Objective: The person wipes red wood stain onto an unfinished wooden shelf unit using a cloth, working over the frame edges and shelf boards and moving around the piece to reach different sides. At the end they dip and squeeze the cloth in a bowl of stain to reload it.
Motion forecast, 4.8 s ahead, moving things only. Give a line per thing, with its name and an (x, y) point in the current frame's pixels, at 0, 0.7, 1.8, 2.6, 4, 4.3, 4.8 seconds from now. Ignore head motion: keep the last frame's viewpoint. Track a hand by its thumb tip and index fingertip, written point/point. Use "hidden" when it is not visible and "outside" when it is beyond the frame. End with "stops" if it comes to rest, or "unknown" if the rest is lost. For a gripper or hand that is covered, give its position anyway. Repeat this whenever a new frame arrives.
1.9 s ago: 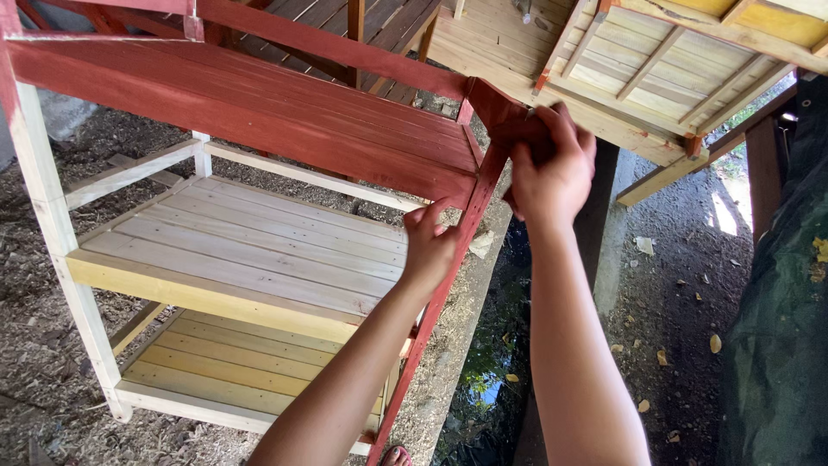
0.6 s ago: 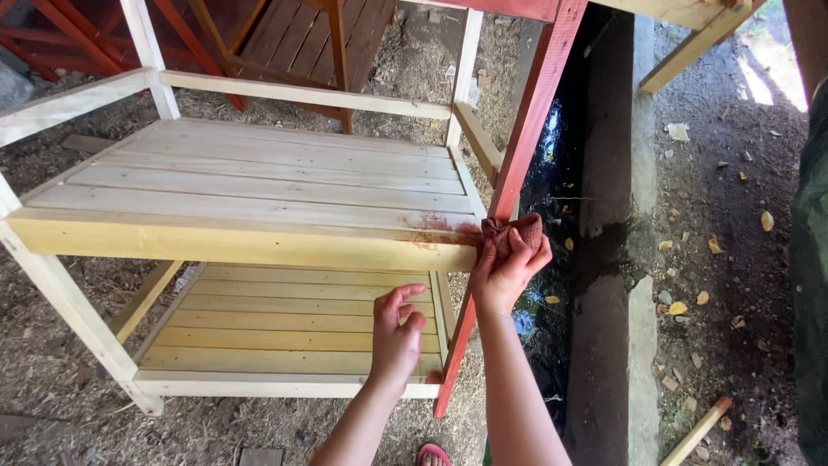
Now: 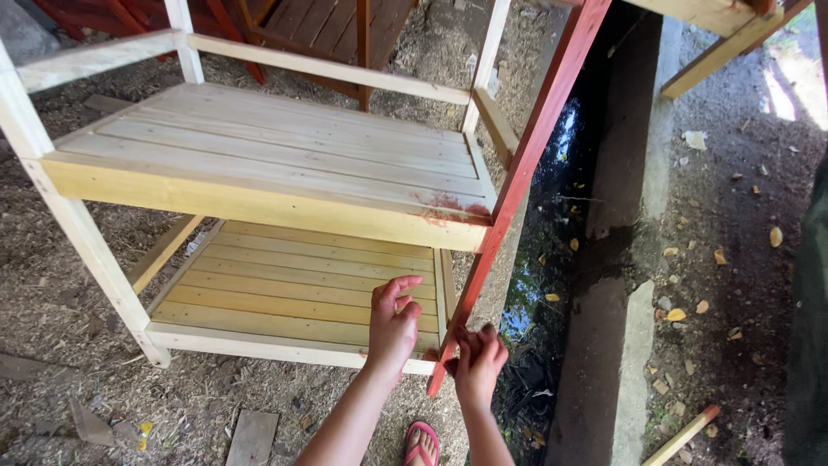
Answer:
red-brown stained cloth: (470, 349) (470, 290) (234, 252) (247, 226) (384, 275) (299, 236) (66, 149)
left hand: (416, 306)/(420, 278) (388, 294)/(382, 262) (203, 191)/(247, 207) (192, 125)/(201, 149) (358, 208)/(332, 192) (271, 166)/(281, 165) outside/(84, 94)
right hand: (465, 331)/(491, 312) (509, 268)/(519, 250) (286, 247)/(312, 214) (343, 271)/(348, 248) (453, 247)/(402, 233) (334, 185)/(311, 190) (97, 109)/(107, 94)

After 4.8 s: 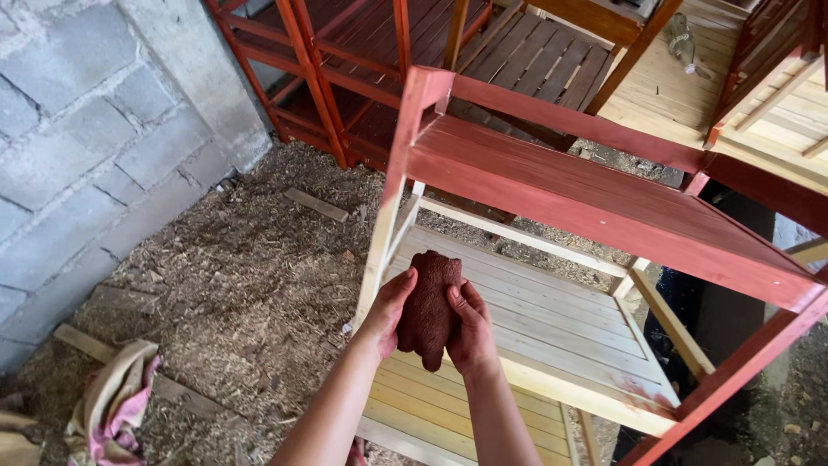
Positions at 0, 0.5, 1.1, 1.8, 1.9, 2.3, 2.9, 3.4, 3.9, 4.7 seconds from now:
red-brown stained cloth: (430, 308) (410, 268) (441, 119) (379, 308) (371, 330) (424, 200) (400, 287) (399, 277) (428, 184) (361, 394)
left hand: (413, 270)/(432, 271) (400, 232)/(385, 207) (365, 237)/(353, 208) (348, 302)/(334, 275) (343, 328)/(329, 300) (331, 353)/(322, 325) (354, 327)/(349, 301) (345, 339)/(342, 313) (339, 330)/(336, 304) (343, 359)/(342, 339)
right hand: (454, 289)/(446, 274) (429, 256)/(429, 235) (424, 156)/(450, 112) (361, 314)/(380, 287) (354, 337)/(374, 314) (403, 211)/(432, 195) (385, 293)/(399, 278) (386, 296)/(390, 272) (417, 197)/(440, 172) (345, 395)/(364, 376)

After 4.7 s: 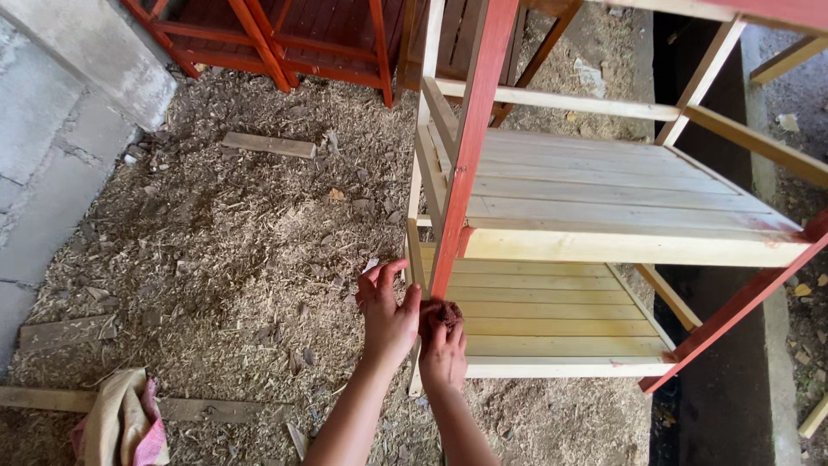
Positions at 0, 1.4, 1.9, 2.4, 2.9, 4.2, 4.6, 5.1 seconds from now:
red-brown stained cloth: (440, 317) (450, 248) (444, 259) (428, 320) (453, 242) (429, 315) (413, 394) (427, 353)
left hand: (416, 284)/(404, 262) (381, 346)/(392, 326) (376, 320)/(383, 296) (380, 306)/(391, 288) (381, 301)/(384, 287) (380, 326)/(376, 314) (388, 336)/(384, 324) (410, 359)/(408, 349)
right hand: (420, 324)/(436, 297) (437, 260)/(452, 241) (433, 273)/(440, 256) (418, 334)/(428, 320) (442, 246)/(450, 238) (421, 331)/(430, 318) (415, 406)/(413, 389) (421, 368)/(427, 352)

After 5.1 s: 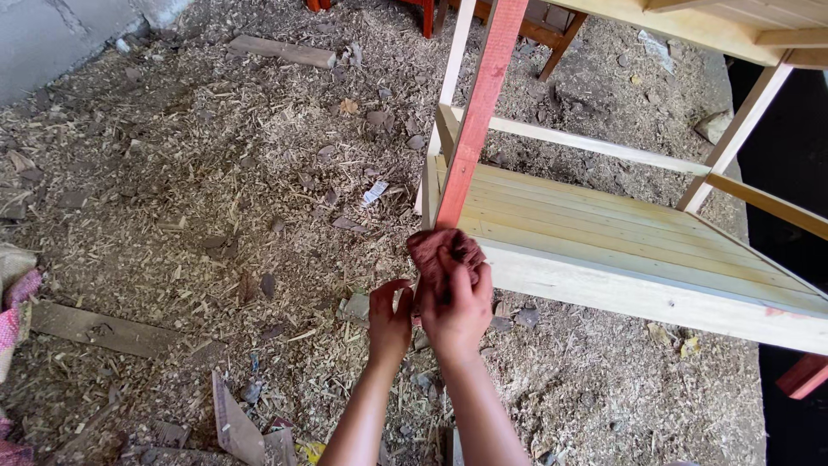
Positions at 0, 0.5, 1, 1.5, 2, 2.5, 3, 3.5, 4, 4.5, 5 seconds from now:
red-brown stained cloth: (442, 256) (438, 262) (428, 312) (415, 338) (432, 339) (427, 299) (446, 347) (438, 333) (433, 334) (433, 368) (429, 375)
left hand: (412, 282)/(411, 271) (391, 313)/(381, 283) (371, 272)/(375, 274) (368, 262)/(369, 267) (380, 267)/(383, 271) (386, 272)/(388, 269) (401, 275)/(400, 273) (414, 280)/(410, 271) (414, 280)/(410, 272) (411, 284)/(412, 280) (411, 281)/(397, 267)
right hand: (429, 283)/(444, 251) (427, 291)/(439, 255) (419, 332)/(428, 303) (410, 358)/(419, 327) (430, 351)/(438, 318) (422, 321)/(423, 293) (450, 332)/(459, 312) (441, 309)/(449, 287) (439, 304)/(451, 282) (436, 339)/(443, 312) (424, 350)/(432, 325)

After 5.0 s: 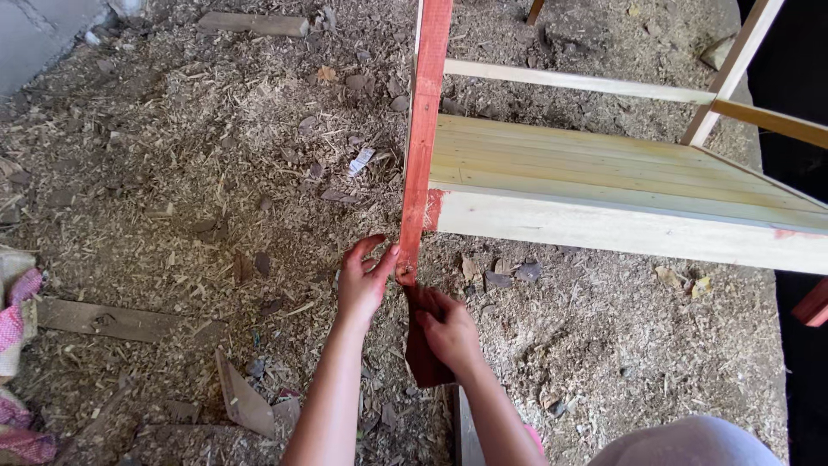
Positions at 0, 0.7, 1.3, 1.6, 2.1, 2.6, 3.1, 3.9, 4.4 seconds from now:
red-brown stained cloth: (427, 337) (374, 265) (357, 186) (401, 202) (392, 275) (395, 269) (408, 211) (419, 271) (401, 231)
left hand: (397, 242)/(384, 231) (316, 224)/(383, 218) (322, 140)/(339, 137) (389, 144)/(399, 144) (386, 229)/(388, 235) (389, 226)/(382, 230) (396, 168)/(392, 176) (374, 236)/(396, 233) (378, 192)/(388, 183)
right hand: (420, 312)/(427, 287) (389, 234)/(395, 234) (449, 244)/(448, 244) (455, 239)/(452, 239) (465, 234)/(464, 234) (460, 240)/(459, 240) (465, 241)/(462, 239) (440, 277)/(444, 249) (435, 220)/(431, 212)

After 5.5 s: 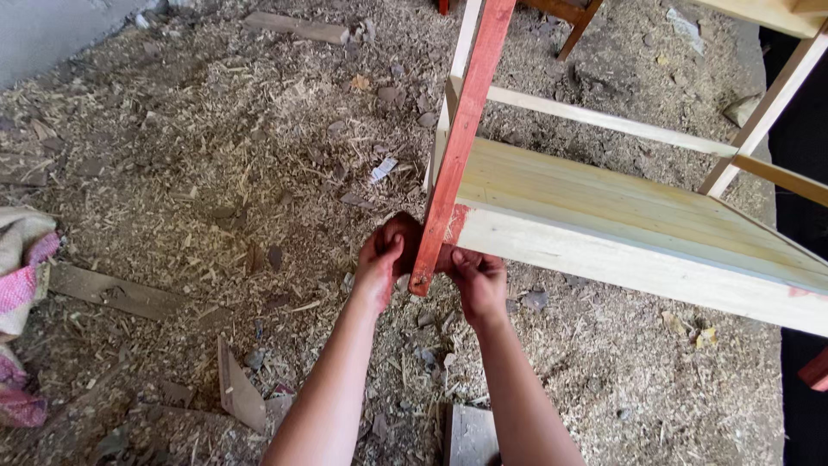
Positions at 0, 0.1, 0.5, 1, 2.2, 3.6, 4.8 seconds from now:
red-brown stained cloth: (420, 246) (417, 238) (417, 307) (425, 265) (414, 302) (405, 310) (449, 199)
left hand: (412, 220)/(406, 208) (412, 216)/(400, 198) (408, 281)/(407, 260) (404, 242)/(401, 222) (412, 285)/(396, 269) (409, 285)/(399, 273) (383, 195)/(381, 186)
right hand: (455, 249)/(456, 240) (457, 239)/(457, 233) (440, 309)/(438, 297) (446, 274)/(450, 261) (427, 297)/(441, 291) (428, 315)/(440, 297) (434, 191)/(441, 168)

